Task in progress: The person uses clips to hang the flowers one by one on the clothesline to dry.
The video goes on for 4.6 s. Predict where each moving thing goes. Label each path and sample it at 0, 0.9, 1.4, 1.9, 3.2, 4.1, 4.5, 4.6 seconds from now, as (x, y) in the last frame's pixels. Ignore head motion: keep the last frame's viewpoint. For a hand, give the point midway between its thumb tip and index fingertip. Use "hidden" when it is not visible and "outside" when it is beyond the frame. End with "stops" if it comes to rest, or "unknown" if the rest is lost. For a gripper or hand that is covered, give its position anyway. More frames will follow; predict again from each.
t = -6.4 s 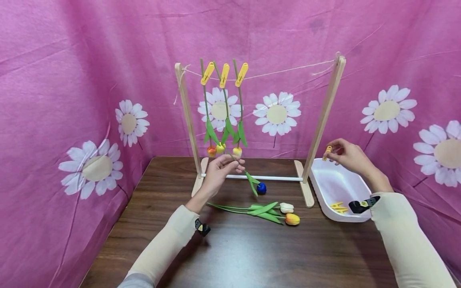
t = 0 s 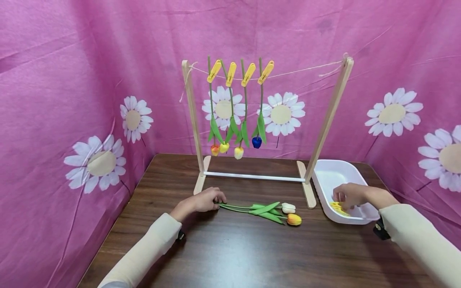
orange-yellow tulip: (261, 213) (261, 213) (263, 207) (266, 193) (286, 177) (288, 131) (284, 115) hidden
yellow clothespin: (336, 206) (336, 188) (335, 180) (328, 169) (306, 149) (306, 99) (307, 72) hidden
left hand: (226, 207) (228, 205) (232, 197) (245, 173) (284, 153) (299, 100) (295, 83) unknown
right hand: (350, 208) (347, 189) (341, 179) (336, 168) (314, 148) (313, 93) (317, 61) unknown

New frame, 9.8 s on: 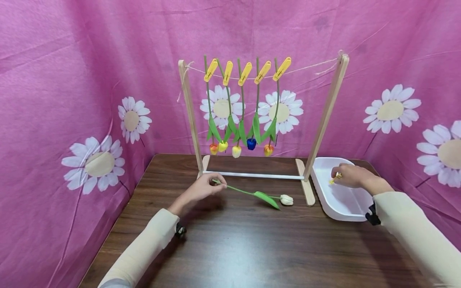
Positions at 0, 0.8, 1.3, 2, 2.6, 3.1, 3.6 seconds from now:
white tulip: (255, 194) (249, 179) (257, 169) (281, 142) (296, 124) (297, 113) (295, 109)
yellow clothespin: (335, 178) (334, 164) (332, 144) (337, 111) (323, 91) (322, 72) (313, 61)
left hand: (230, 188) (241, 164) (257, 155) (286, 131) (306, 104) (310, 93) (307, 87)
right hand: (342, 181) (340, 160) (339, 142) (344, 106) (331, 83) (333, 63) (326, 51)

